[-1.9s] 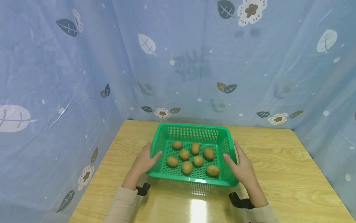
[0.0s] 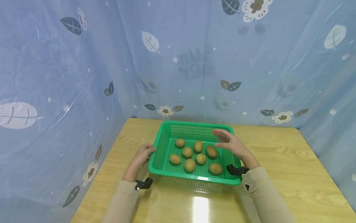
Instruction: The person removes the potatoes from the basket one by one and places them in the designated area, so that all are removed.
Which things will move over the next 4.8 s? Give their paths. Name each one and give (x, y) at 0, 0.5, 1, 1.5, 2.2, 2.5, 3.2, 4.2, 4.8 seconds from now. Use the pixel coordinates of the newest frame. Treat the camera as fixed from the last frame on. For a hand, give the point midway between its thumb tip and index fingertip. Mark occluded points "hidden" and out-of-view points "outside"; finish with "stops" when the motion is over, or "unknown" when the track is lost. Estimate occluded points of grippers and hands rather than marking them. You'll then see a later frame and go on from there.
large brown potato: (211, 152) (211, 152) (211, 152) (211, 152) (212, 152) (212, 152) (212, 152) (215, 138) (235, 133)
right hand: (215, 138) (210, 140) (209, 146) (211, 149) (212, 151) (211, 152) (210, 153) (214, 138) (234, 132)

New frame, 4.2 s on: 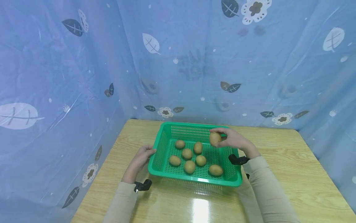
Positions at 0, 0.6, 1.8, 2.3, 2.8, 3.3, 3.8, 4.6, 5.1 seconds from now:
large brown potato: (215, 139) (235, 134) (246, 154) stops
right hand: (214, 139) (234, 132) (247, 150) (247, 151) (248, 150) (250, 149) (253, 137) (237, 125) (219, 125)

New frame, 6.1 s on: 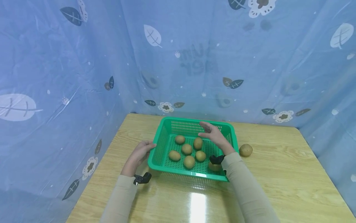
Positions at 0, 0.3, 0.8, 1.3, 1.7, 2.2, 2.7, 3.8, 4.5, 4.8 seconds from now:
oval yellow-brown potato: (198, 144) (198, 144) (198, 144) (198, 143) (198, 143) (198, 143) (198, 141) (198, 131) (202, 128) (205, 128)
right hand: (200, 128) (198, 134) (198, 138) (198, 140) (198, 141) (197, 142) (198, 139) (197, 131) (201, 127) (205, 127)

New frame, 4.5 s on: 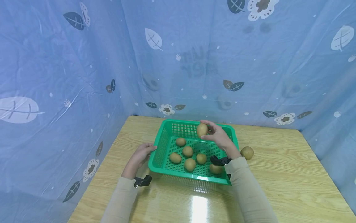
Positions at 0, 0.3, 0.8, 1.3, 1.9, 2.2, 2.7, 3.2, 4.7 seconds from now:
oval yellow-brown potato: (202, 130) (206, 130) (218, 129) (239, 131) (261, 140) (266, 147) (265, 156) (263, 157) (261, 155)
right hand: (202, 129) (206, 129) (219, 128) (241, 130) (263, 138) (269, 144) (267, 153) (264, 154) (267, 152)

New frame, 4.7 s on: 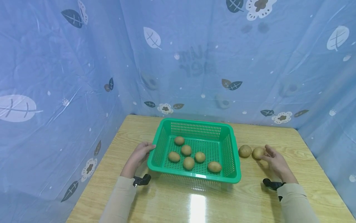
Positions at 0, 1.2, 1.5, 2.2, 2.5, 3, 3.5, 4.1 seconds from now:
right hand: (265, 150) (256, 134) (247, 130) (219, 134) (214, 141) (210, 154) (212, 162) (213, 167)

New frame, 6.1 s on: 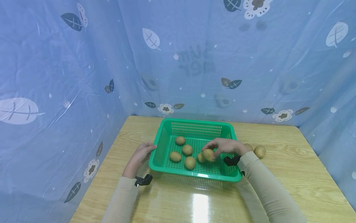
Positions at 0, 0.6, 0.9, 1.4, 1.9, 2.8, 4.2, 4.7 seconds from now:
oblong yellow-brown potato: (209, 155) (210, 144) (213, 140) (225, 132) (246, 132) (272, 145) (273, 153) hidden
right hand: (208, 155) (209, 144) (213, 139) (226, 131) (247, 130) (276, 143) (276, 151) unknown

